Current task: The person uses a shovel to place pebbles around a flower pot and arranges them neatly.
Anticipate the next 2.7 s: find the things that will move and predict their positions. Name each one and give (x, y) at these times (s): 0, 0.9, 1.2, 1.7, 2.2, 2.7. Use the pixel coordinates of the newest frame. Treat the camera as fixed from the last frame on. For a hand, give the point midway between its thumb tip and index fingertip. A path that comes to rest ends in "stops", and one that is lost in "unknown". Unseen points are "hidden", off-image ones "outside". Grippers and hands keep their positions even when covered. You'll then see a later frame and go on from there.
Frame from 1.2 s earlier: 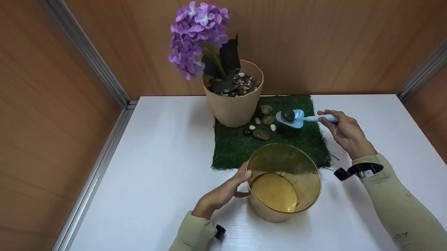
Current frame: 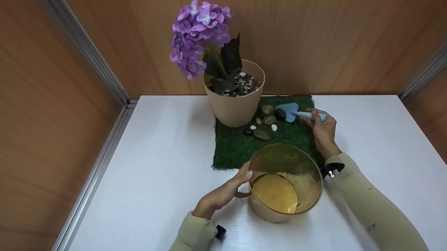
small light-blue shovel: (299, 114) (324, 119) (336, 123) (347, 131) (346, 137) (349, 138)
right hand: (308, 110) (325, 123) (334, 130) (341, 141) (341, 153) (345, 160)

